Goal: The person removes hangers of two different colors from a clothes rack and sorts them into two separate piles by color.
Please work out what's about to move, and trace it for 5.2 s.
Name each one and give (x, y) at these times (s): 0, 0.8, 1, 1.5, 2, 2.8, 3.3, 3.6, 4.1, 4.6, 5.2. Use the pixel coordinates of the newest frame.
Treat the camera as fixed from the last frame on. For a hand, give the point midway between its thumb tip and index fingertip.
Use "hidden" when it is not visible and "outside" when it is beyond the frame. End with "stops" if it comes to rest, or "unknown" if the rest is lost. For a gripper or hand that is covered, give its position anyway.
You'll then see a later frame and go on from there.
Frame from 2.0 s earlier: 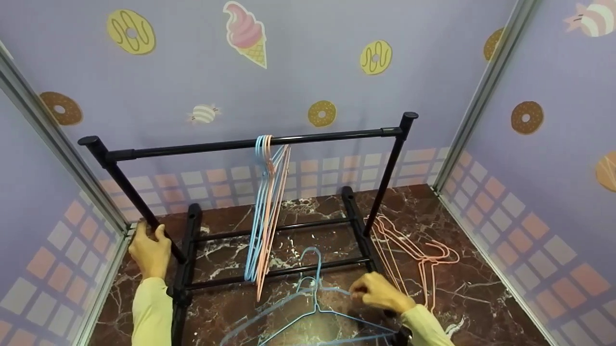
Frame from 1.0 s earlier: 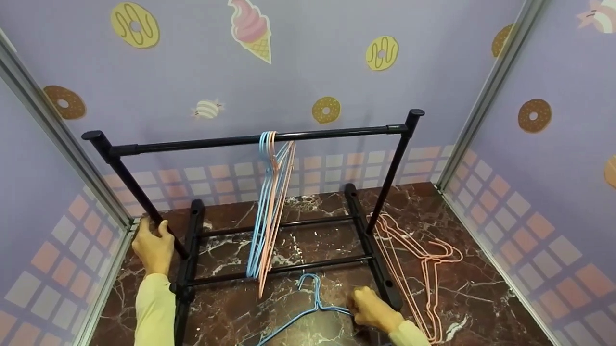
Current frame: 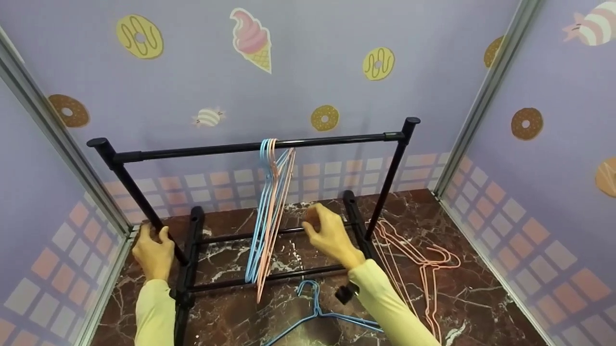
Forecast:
pink wire hanger: (276, 210) (278, 209) (280, 207) (285, 203) (305, 205) (325, 216) (337, 223) (342, 232) (368, 249) (417, 253) (440, 257)
right hand: (302, 215) (270, 201) (272, 201) (280, 195) (302, 198) unknown

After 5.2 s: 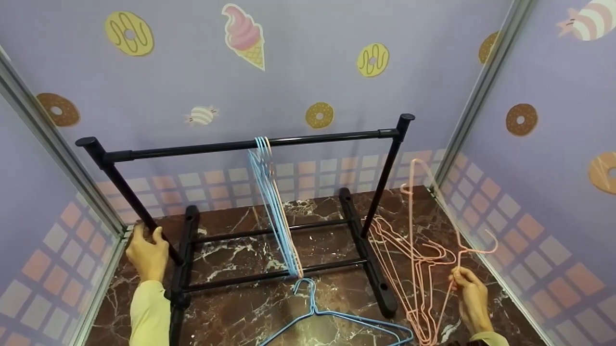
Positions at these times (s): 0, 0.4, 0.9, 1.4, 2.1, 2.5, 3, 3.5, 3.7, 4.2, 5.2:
pink wire hanger: (435, 254) (420, 261) (409, 267) stops
pink wire hanger: (278, 200) (278, 200) (278, 200) (278, 200) (278, 200) (278, 200) (278, 200) (265, 197) (265, 197) (275, 195) (340, 226)
right hand: (447, 266) (429, 268) (426, 275) (424, 273) (372, 220) (344, 207) (315, 198) (290, 200) (286, 204) (291, 201) (359, 241)

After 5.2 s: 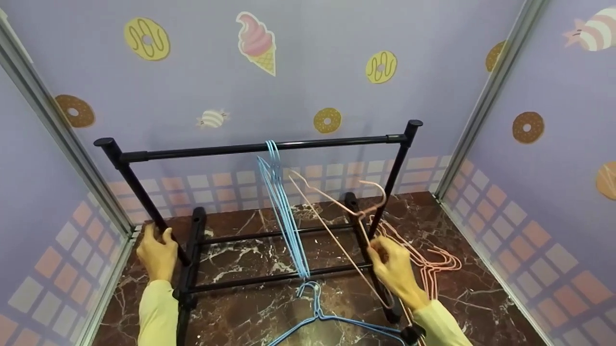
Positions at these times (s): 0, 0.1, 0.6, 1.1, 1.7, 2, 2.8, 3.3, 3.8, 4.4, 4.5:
pink wire hanger: (348, 229) (356, 235) (389, 250) (412, 255) (430, 259) (417, 264) (414, 271) stops
right hand: (366, 245) (374, 251) (406, 267) (423, 274) (434, 279) (427, 280) (421, 288) (399, 257) (352, 231) (292, 201) (286, 199)

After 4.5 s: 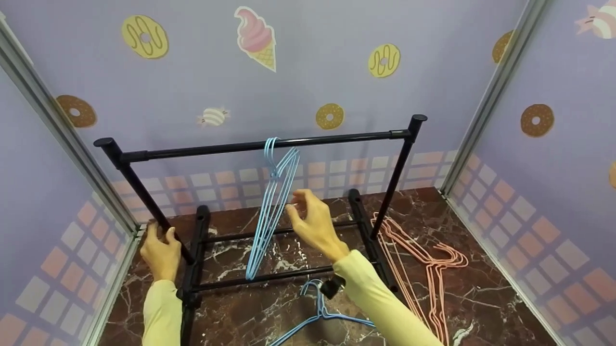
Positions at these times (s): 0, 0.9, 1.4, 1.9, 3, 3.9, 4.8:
blue wire hanger: (277, 200) (277, 202) (304, 210) (343, 226) (325, 305) (321, 327) (321, 328)
right hand: (287, 197) (266, 203) (295, 211) (354, 236) (349, 289) (344, 316) (342, 275)

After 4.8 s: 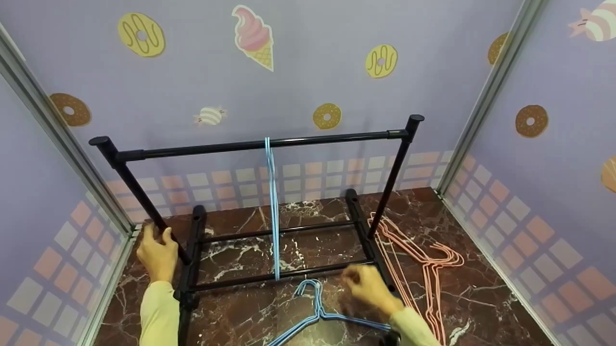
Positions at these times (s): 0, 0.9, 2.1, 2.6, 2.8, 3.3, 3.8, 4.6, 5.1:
blue wire hanger: (274, 199) (275, 199) (286, 196) (293, 189) (302, 195) (339, 230) (328, 284) (320, 325) (319, 326)
right hand: (340, 274) (273, 200) (282, 193) (302, 194) (314, 202) (352, 227) (354, 269) (343, 313) (343, 312)

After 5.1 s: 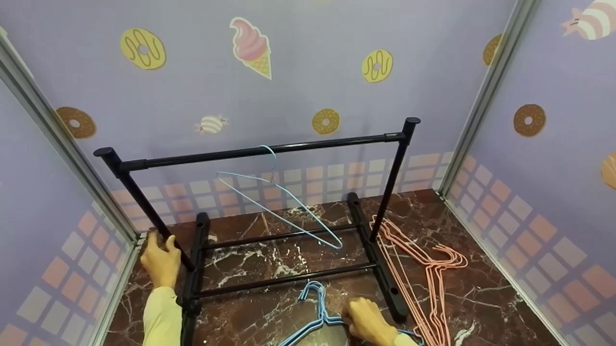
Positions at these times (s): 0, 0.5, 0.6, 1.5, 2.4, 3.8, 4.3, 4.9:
blue wire hanger: (274, 197) (274, 197) (274, 197) (274, 197) (275, 192) hidden (319, 312) (321, 331)
right hand: (346, 316) (346, 279) (348, 258) (307, 194) (298, 191) unknown

